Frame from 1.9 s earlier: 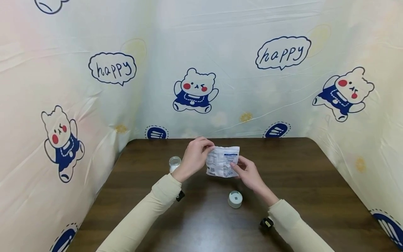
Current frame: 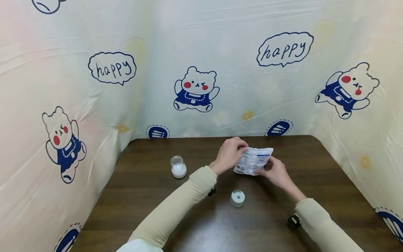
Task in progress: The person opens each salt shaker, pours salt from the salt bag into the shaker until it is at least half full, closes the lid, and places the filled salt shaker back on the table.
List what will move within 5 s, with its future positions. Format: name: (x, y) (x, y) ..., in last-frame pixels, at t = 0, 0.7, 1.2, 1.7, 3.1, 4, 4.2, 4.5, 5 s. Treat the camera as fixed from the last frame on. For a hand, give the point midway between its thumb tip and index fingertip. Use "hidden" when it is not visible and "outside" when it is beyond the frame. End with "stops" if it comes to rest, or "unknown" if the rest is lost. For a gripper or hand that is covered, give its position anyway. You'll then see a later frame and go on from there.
left hand: (243, 149) (240, 163) (240, 166) (240, 166) (239, 163) (234, 152) (229, 149) (221, 154) (206, 164)
right hand: (253, 165) (255, 167) (254, 168) (254, 170) (258, 161) (266, 151) (267, 152) (255, 159) (238, 180)

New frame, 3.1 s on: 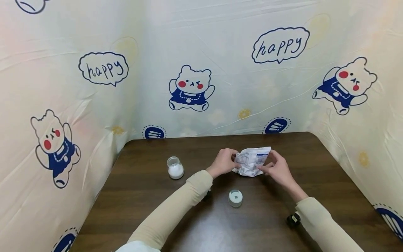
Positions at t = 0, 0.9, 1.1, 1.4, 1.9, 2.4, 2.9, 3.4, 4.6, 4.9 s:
left hand: (236, 162) (231, 151) (226, 149) (217, 154) (203, 164) (197, 171) (184, 177) (165, 175) (171, 168) (171, 168)
right hand: (255, 160) (263, 150) (264, 150) (252, 158) (235, 180) (228, 189) (225, 196) stops

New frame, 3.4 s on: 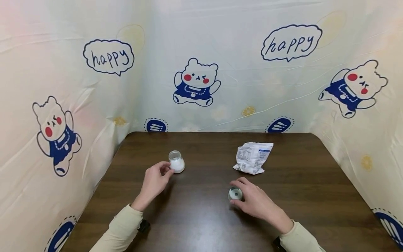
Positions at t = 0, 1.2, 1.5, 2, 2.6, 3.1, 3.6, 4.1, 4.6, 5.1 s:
round pale green shaker lid: (236, 195) (235, 196) (234, 195) (235, 195) (234, 193) (234, 192) (228, 186) (213, 175) (200, 162) (188, 159)
left hand: (166, 168) (172, 162) (172, 162) (173, 163) (175, 163) (177, 165) stops
right hand: (224, 193) (224, 194) (224, 195) (224, 195) (224, 193) (224, 191) (218, 186) (203, 174) (190, 163) (180, 159)

